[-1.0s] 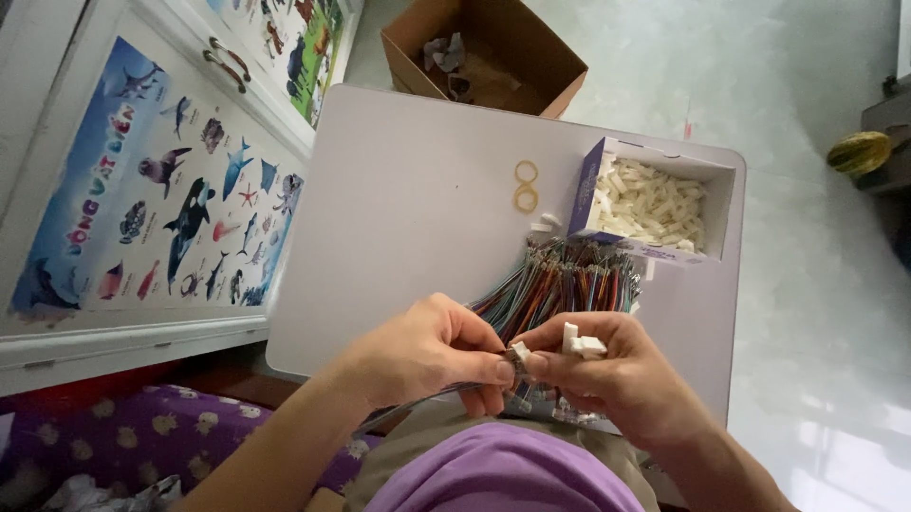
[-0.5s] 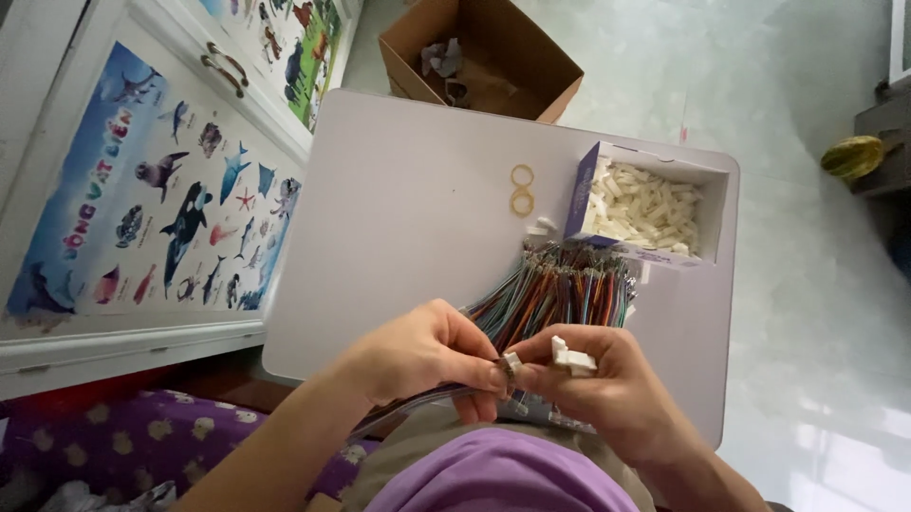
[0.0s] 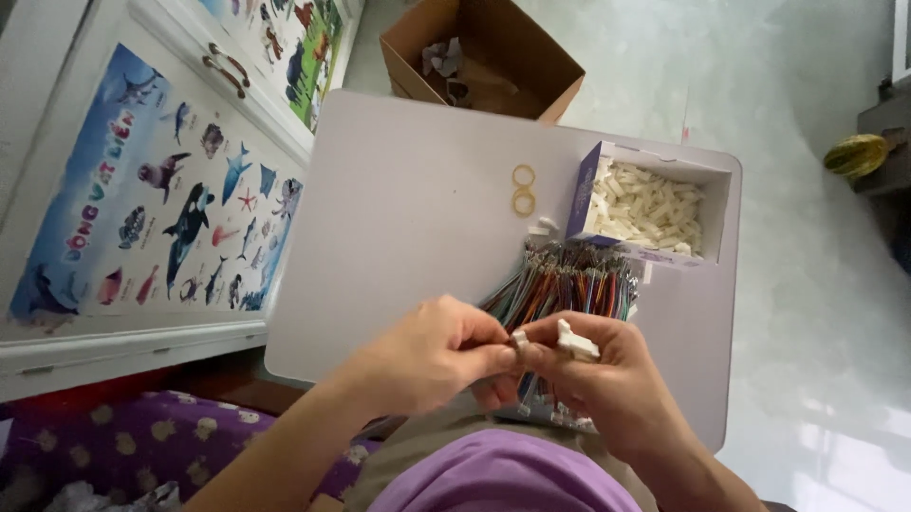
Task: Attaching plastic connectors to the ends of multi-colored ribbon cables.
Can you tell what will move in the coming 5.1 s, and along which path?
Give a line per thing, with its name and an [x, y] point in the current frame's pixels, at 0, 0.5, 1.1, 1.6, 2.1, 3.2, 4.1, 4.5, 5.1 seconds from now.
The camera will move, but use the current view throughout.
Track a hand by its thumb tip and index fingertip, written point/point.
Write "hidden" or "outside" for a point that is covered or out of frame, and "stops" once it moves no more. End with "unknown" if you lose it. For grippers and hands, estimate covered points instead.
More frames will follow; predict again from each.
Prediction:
multi-colored ribbon cable: [444, 381] [444, 376] [430, 374] [446, 372] [425, 367] [428, 349] [427, 349] [435, 363] [451, 372]
left hand: [510, 360]/[511, 376] [512, 348]/[515, 366] [503, 339]/[486, 355] [496, 339]/[503, 354] [502, 346]/[503, 356] [504, 354]/[492, 357] [496, 350]/[481, 356] [503, 347]/[496, 348] [511, 355]/[501, 336]
right hand: [529, 347]/[518, 344] [530, 347]/[521, 343] [529, 346]/[524, 345] [535, 342]/[527, 344] [525, 352]/[522, 350] [527, 344]/[516, 342] [534, 329]/[522, 329] [530, 334]/[519, 332] [540, 331]/[526, 328]

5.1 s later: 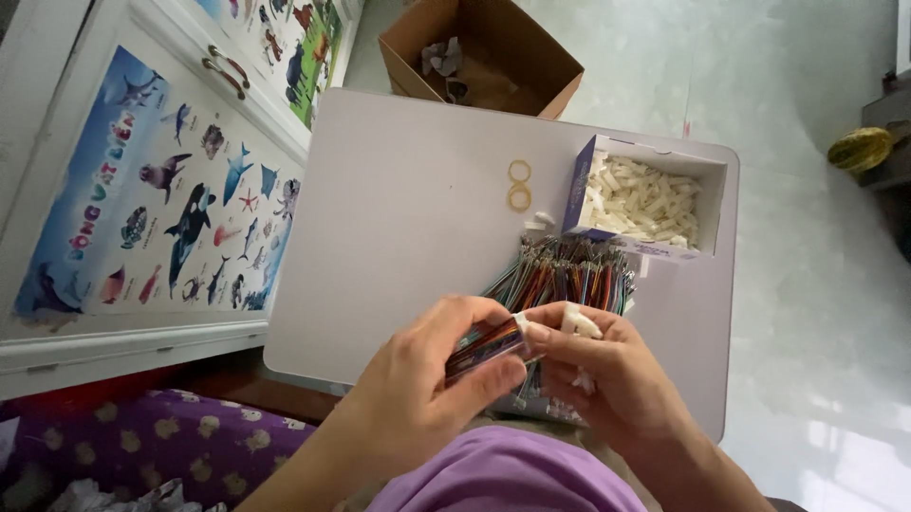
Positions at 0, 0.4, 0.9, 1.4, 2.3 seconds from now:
multi-colored ribbon cable: [447, 368] [430, 361] [434, 351] [400, 285] [392, 272]
white plastic connector: [522, 329] [523, 328] [524, 324] [465, 250] [443, 245]
handful of white plastic connectors: [579, 326] [580, 322] [582, 319] [586, 317] [579, 394]
left hand: [507, 351]/[498, 332] [501, 359]/[493, 347] [501, 356]/[486, 348] [456, 260]/[446, 253] [526, 355]/[519, 336]
right hand: [538, 327]/[525, 325] [537, 323]/[522, 320] [537, 322]/[524, 317] [577, 275]/[549, 289] [560, 342]/[523, 379]

